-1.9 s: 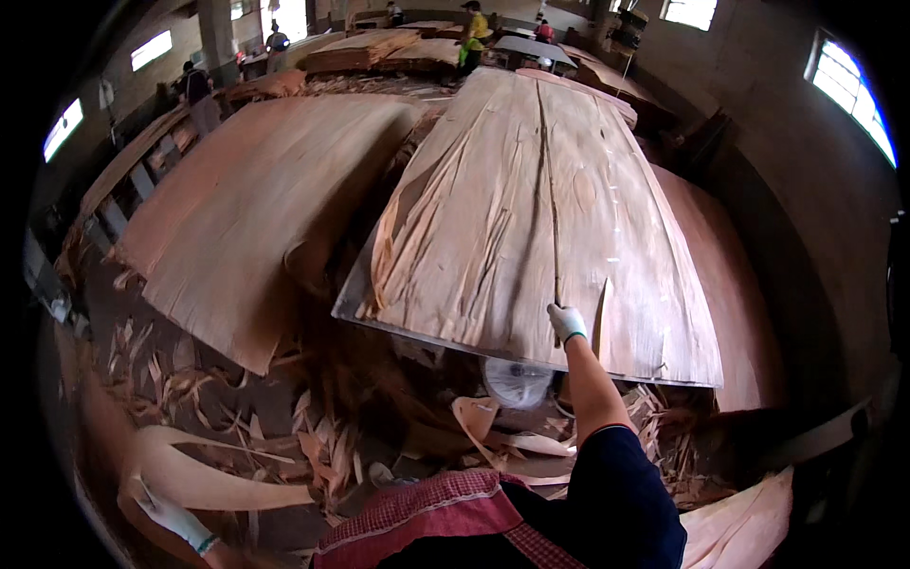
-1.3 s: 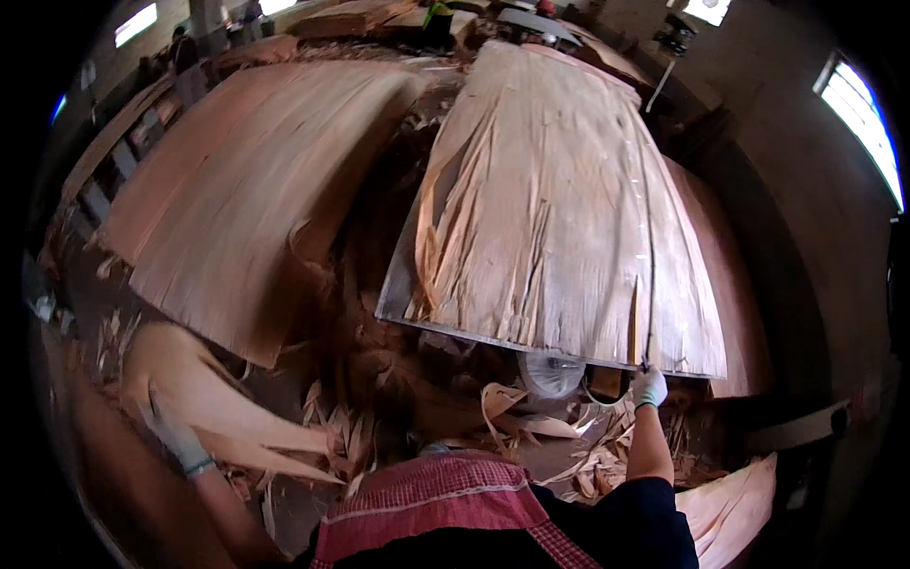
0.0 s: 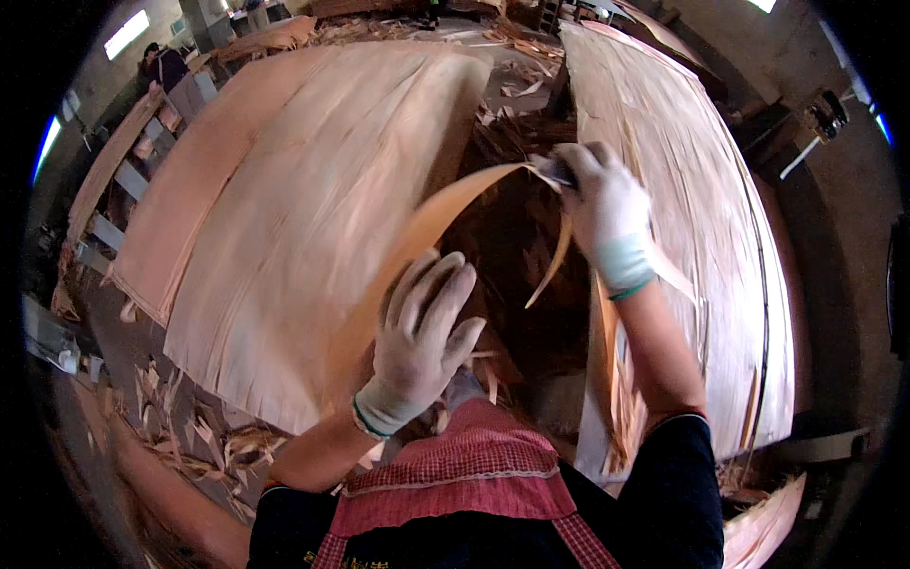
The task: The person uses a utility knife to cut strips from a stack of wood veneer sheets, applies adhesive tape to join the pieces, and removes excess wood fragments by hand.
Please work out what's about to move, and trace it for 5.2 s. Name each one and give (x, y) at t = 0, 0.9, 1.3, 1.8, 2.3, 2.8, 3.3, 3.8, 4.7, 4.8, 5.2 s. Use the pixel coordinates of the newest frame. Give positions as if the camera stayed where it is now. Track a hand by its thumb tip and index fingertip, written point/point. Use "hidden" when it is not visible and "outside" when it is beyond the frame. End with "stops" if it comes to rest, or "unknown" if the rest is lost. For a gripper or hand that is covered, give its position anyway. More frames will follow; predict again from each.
long curled veneer strip: (434, 213) (532, 63) (543, 35) (670, 19) (691, 91) (666, 126) (666, 123) (667, 125) (670, 129) (668, 132) (669, 116)
dark utility knife: (555, 172) (657, 25) (687, 96) (756, 117) (721, 164) (686, 184) (672, 151) (687, 181) (702, 197) (702, 198) (701, 153)
leaf-shaped veneer patch: hidden hidden hidden hidden hidden hidden hidden hidden (678, 178) (678, 178) (676, 157)
left hand: (480, 317)/(456, 259) (507, 102)/(507, 90) (525, 34)/(527, 34) outside (681, 75)/(689, 77) (654, 112)/(662, 120) (672, 136)/(677, 136) (671, 140)/(676, 136) (672, 141)/(677, 137) (670, 142)/(674, 139) (665, 141)/(667, 142)
right hand: (569, 183)/(563, 152) (660, 29)/(655, 13) (678, 92)/(687, 97) (754, 114)/(760, 116) (721, 165)/(725, 164) (683, 178)/(686, 186) (673, 151)/(674, 156) (685, 179)/(688, 183) (694, 192)/(698, 199) (694, 194)/(698, 200) (700, 152)/(705, 153)

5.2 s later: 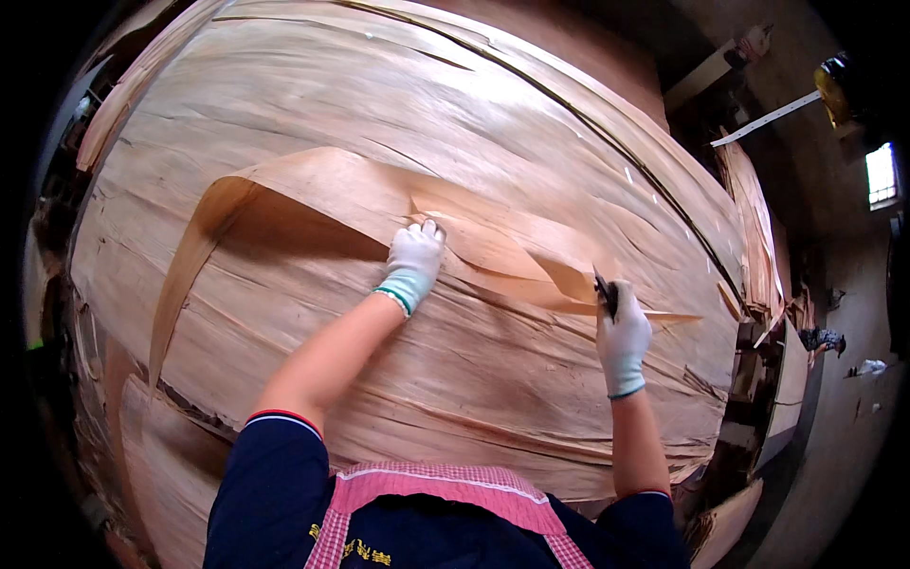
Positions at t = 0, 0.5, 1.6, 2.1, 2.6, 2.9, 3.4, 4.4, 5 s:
long curled veneer strip: (384, 199) (335, 220) (354, 345) (337, 354) (335, 338) (350, 346) (361, 326) (546, 413) (456, 487)
dark utility knife: (607, 296) (630, 359) (454, 371) (312, 319) (406, 325) (366, 321) (482, 314) (666, 563) (494, 548)
leaf-shaped veneer patch: (491, 249) (496, 266) (514, 239) (514, 239) (514, 239) (514, 239) hidden hidden hidden
left hand: (434, 240)/(433, 232) (428, 284)/(430, 257) (301, 321)/(281, 307) (307, 312)/(304, 289) (330, 326)/(301, 292) (330, 330)/(310, 294) (327, 324)/(317, 307) (388, 484)/(410, 483) (331, 494)/(339, 485)
right hand: (604, 298)/(613, 287) (625, 362)/(627, 353) (451, 377)/(457, 381) (327, 329)/(334, 323) (412, 332)/(412, 322) (392, 334)/(394, 327) (471, 329)/(477, 307) (656, 565)/(674, 562) (465, 522)/(468, 519)

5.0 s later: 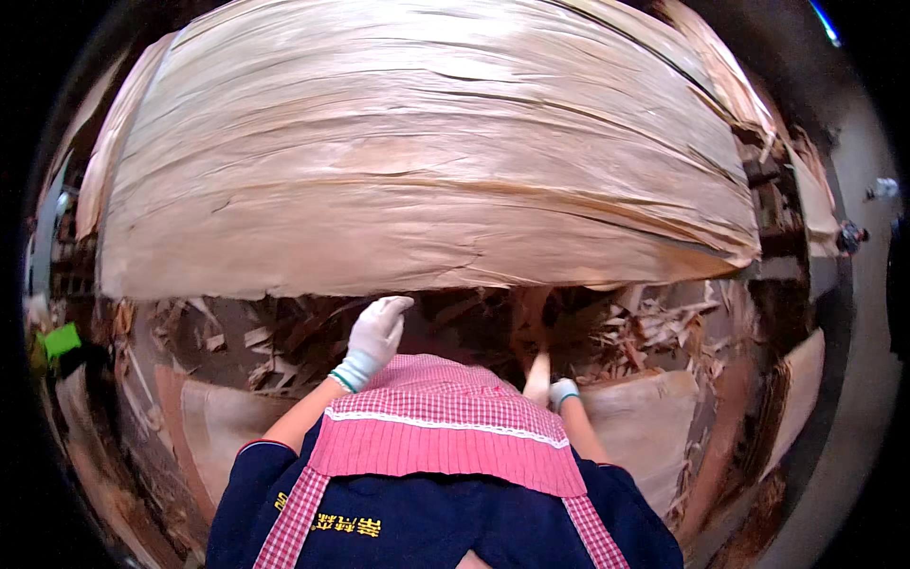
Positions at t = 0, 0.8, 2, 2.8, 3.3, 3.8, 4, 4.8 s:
dark utility knife: (591, 299) (258, 240) (176, 271) hidden hidden hidden hidden (693, 273)
long narrow veneer sheet: (412, 249) (412, 249) (211, 248) (338, 235) (421, 253) (544, 260) (562, 265) (606, 266)
left hand: (402, 317)/(410, 301) (161, 299)/(158, 293) (165, 274)/(159, 259) (285, 287)/(285, 253) (318, 265)/(334, 244) (446, 291)/(470, 271) (454, 291)/(474, 268) (606, 231)/(605, 207)
right hand: (555, 385)/(557, 383) (259, 248)/(262, 240) (182, 273)/(185, 271) (325, 281)/(327, 279) (514, 294)/(514, 290) (628, 295)/(624, 291) (646, 296)/(644, 293) (697, 279)/(700, 274)

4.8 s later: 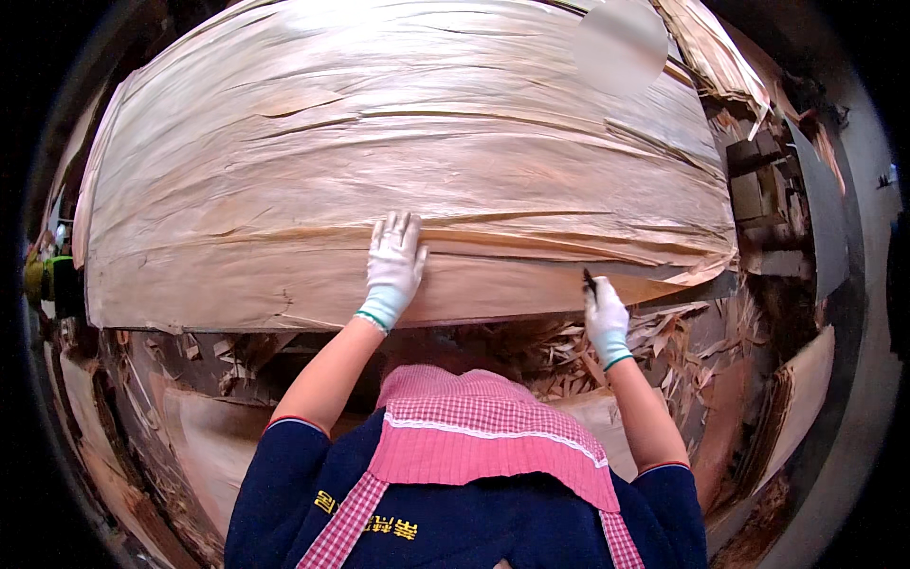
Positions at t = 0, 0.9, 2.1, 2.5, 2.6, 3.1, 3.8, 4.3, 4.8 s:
dark utility knife: (590, 284) hidden outside outside (388, 26) (448, 242) hidden (156, 188) (247, 269)
white adhesive tape strip: outside outside outside outside outside outside hidden (138, 194) (223, 264)
long narrow veneer sheet: (441, 290) (215, 290) stops
left hand: (426, 251)/(420, 223) (447, 257)/(434, 225) (283, 146)/(282, 132) outside outside unknown
right hand: (595, 293)/(601, 285) (694, 283)/(710, 285) outside outside (375, 22)/(380, 28) (454, 238)/(443, 216) unknown

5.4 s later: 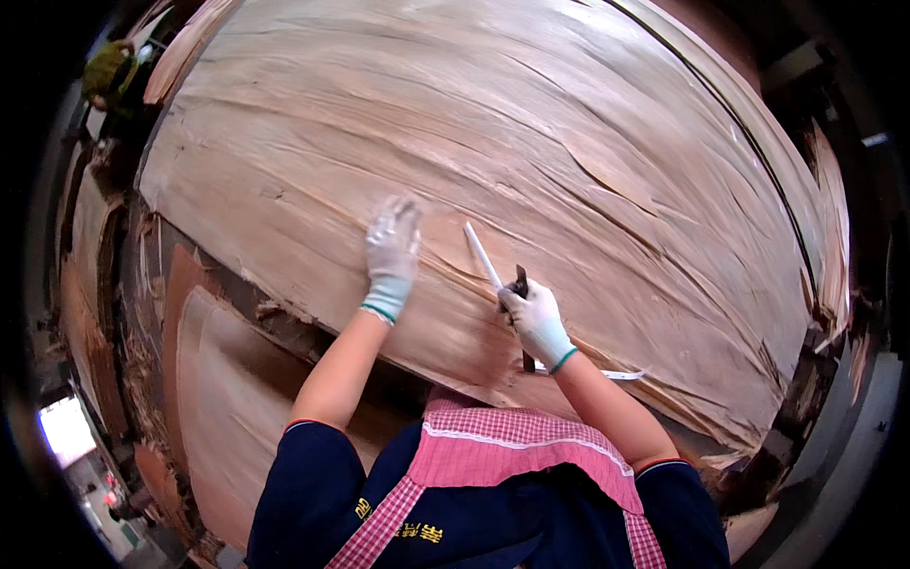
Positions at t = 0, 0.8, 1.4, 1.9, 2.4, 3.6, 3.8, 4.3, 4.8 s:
dark utility knife: (522, 292) (567, 319) (581, 298) (622, 266) (657, 327) (587, 373) (587, 371) (622, 398) (684, 447)
white adhesive tape strip: (493, 277) (542, 302) (576, 368) (578, 248) (615, 336) (614, 430) (611, 361) hidden hidden
long narrow veneer sheet: (441, 327) (441, 327) (441, 327) (441, 327) (441, 327) (507, 350) (511, 340) (541, 357) (550, 350)
small white tape piece: (381, 225) (409, 218) stops
small white tape piece: hidden (488, 253) (553, 285) stops
left hand: (425, 234)/(421, 209) (509, 274)/(521, 244) (554, 287)/(558, 274) (560, 207)/(559, 211) (588, 327)/(588, 324) (546, 403)/(554, 398) (458, 306)/(467, 258) unknown
right hand: (500, 290)/(500, 296) (554, 317)/(554, 320) (577, 302)/(581, 286) (647, 236)/(637, 233) (692, 306)/(683, 297) (585, 375)/(585, 373) (583, 375)/(583, 371) (618, 398)/(620, 394) (684, 432)/(686, 436)

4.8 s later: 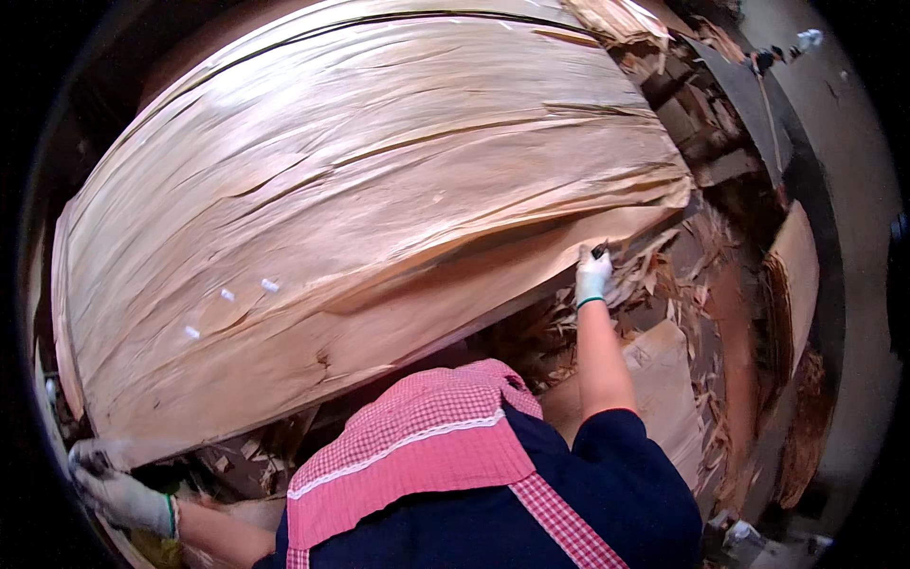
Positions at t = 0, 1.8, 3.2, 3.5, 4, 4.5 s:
dark utility knife: (599, 252) (455, 160) (79, 189) (230, 266) (270, 260) (304, 195)
white adhesive tape strip: hidden hidden (54, 211) (221, 268) (260, 254) (297, 279)
long narrow veneer sheet: (391, 320) (259, 374) stops
right hand: (581, 243)/(589, 243) (432, 131)/(429, 150) (62, 217)/(71, 220) (207, 243)/(210, 253) (247, 232)/(252, 238) (296, 197)/(305, 197)

